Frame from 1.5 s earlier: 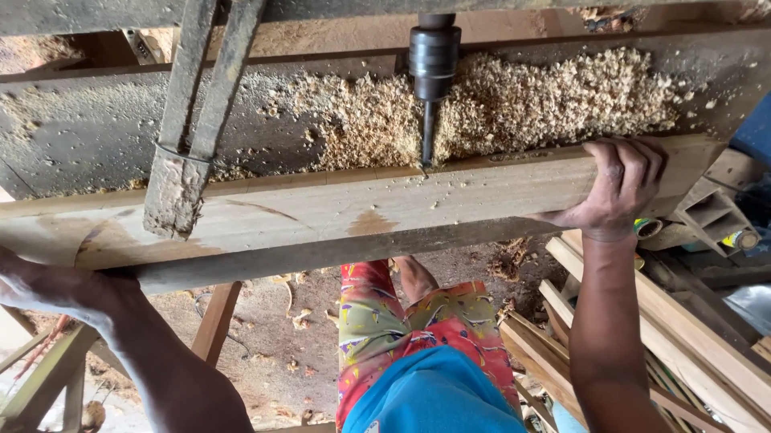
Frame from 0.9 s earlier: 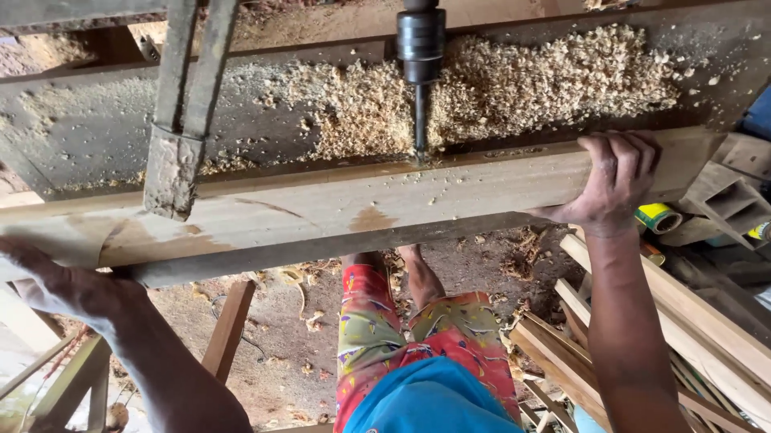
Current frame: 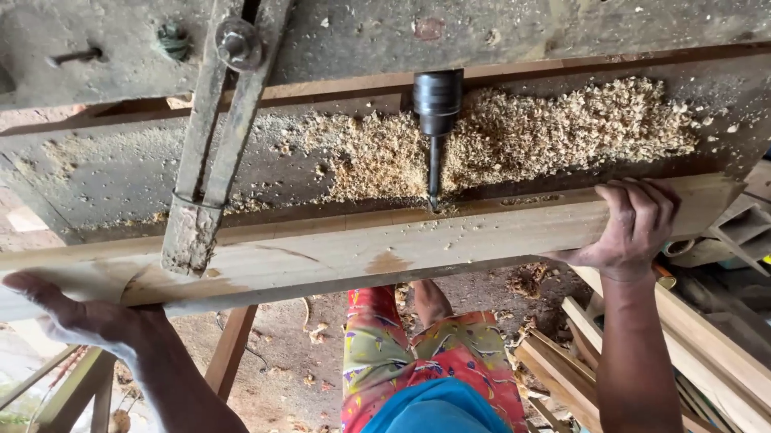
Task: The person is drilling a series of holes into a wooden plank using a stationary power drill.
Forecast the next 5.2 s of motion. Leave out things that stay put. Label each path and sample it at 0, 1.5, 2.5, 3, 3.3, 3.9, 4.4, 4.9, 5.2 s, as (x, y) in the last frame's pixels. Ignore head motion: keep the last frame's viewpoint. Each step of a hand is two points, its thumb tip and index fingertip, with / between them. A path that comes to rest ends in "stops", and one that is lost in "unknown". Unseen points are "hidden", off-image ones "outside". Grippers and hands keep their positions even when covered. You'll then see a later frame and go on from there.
left hand: (17, 279)/(35, 259) (24, 309)/outside (63, 300)/(40, 296) (37, 279)/(56, 277) (116, 244)/(73, 325) (14, 282)/(14, 262) (13, 275)/(5, 246) (7, 284)/(18, 249) (12, 286)/(46, 274)
right hand: (552, 259)/(603, 187) (556, 258)/(608, 178) (563, 253)/(612, 171) (561, 251)/(615, 170) (557, 254)/(613, 176) (553, 259)/(610, 186) (553, 262)/(613, 183) (552, 251)/(609, 178) (557, 253)/(614, 176)

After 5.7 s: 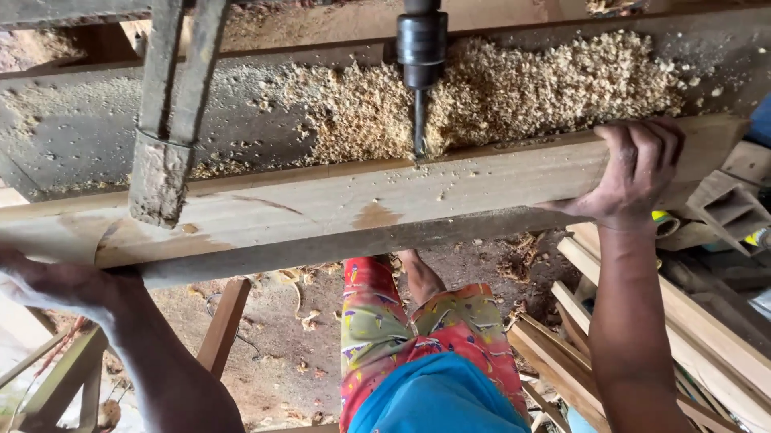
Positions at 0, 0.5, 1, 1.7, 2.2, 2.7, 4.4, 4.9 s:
left hand: outside (0, 257)/outside (10, 245)/(14, 232) (7, 250)/(6, 237) (6, 248)/(12, 260) outside/(4, 235) (61, 281)/(22, 267) outside
right hand: (541, 209)/(601, 133) (541, 226)/(594, 152) (543, 225)/(597, 148) (541, 222)/(596, 147) (540, 224)/(597, 149) (539, 224)/(595, 148) (538, 225)/(597, 150) (547, 227)/(601, 151)

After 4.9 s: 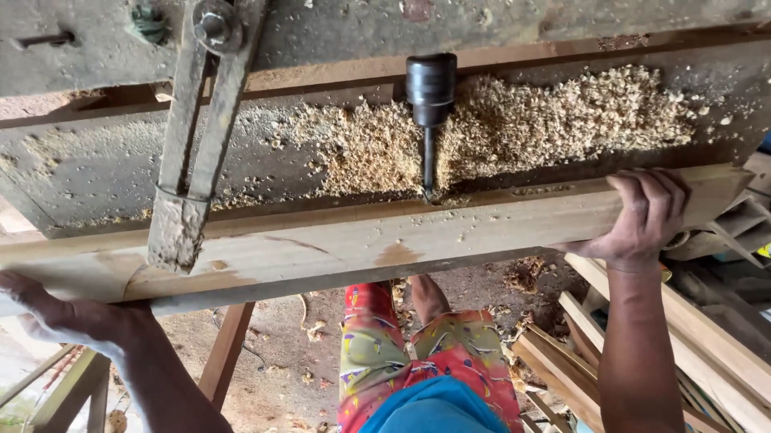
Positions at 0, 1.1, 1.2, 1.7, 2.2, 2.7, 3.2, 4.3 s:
left hand: (9, 278)/(6, 269) outside outside outside outside outside outside/(10, 237) (53, 323)/(7, 275)

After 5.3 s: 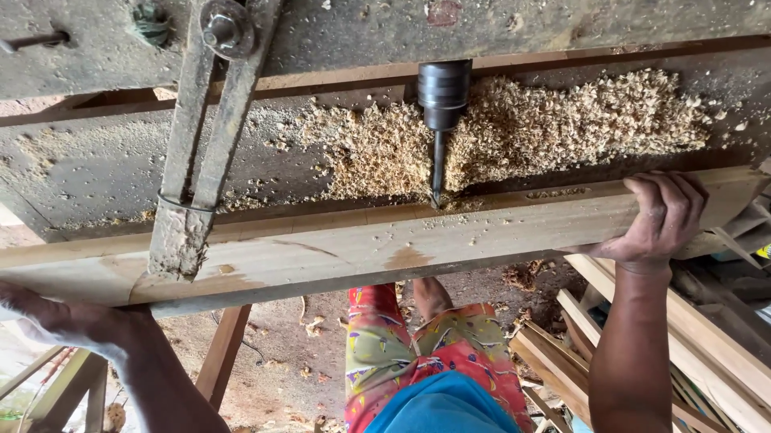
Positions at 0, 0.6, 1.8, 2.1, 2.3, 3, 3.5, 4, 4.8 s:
left hand: outside outside outside outside outside (19, 282)/(27, 266) (28, 295)/(6, 276) (16, 292)/(7, 264) (14, 284)/(2, 284)
right hand: (583, 263)/(632, 180) (570, 258)/(633, 178) (580, 255)/(637, 175) (582, 254)/(639, 169) (580, 251)/(641, 168) (573, 250)/(641, 169) (578, 262)/(635, 182) (574, 257)/(638, 177) (576, 255)/(640, 174)

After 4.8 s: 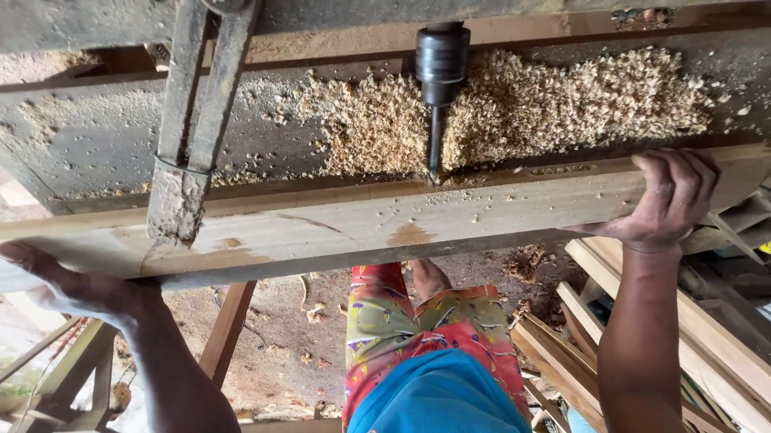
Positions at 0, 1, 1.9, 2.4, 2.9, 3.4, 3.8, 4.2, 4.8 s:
left hand: (19, 250)/(9, 251) (15, 259)/(0, 241) (12, 249)/(14, 231) (21, 253)/(23, 229) (8, 248)/(10, 218) (1, 265)/(19, 223) (14, 290)/(34, 254) (17, 284)/(11, 235) (7, 277)/outside
right hand: (572, 236)/(640, 156) (575, 232)/(644, 150) (573, 226)/(648, 141) (568, 245)/(634, 167) (576, 246)/(640, 165) (572, 241)/(637, 163) (575, 237)/(641, 158) stops

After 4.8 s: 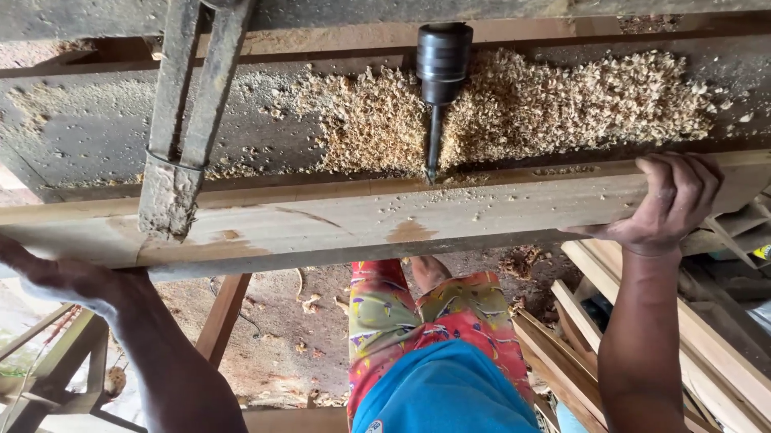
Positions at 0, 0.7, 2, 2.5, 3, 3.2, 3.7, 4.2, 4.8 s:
left hand: (4, 267)/outside outside/(7, 210) (66, 257)/(44, 234) (48, 254)/outside (30, 255)/outside (5, 254)/(7, 215) (5, 242)/(7, 203) (0, 244)/(11, 202) outside
right hand: (571, 238)/(644, 159) (569, 233)/(648, 154) (584, 230)/(648, 143) (595, 193)/(667, 128) (574, 242)/(650, 168) (578, 248)/(647, 167) (592, 246)/(649, 165) (577, 242)/(650, 164) (581, 239)/(654, 162)

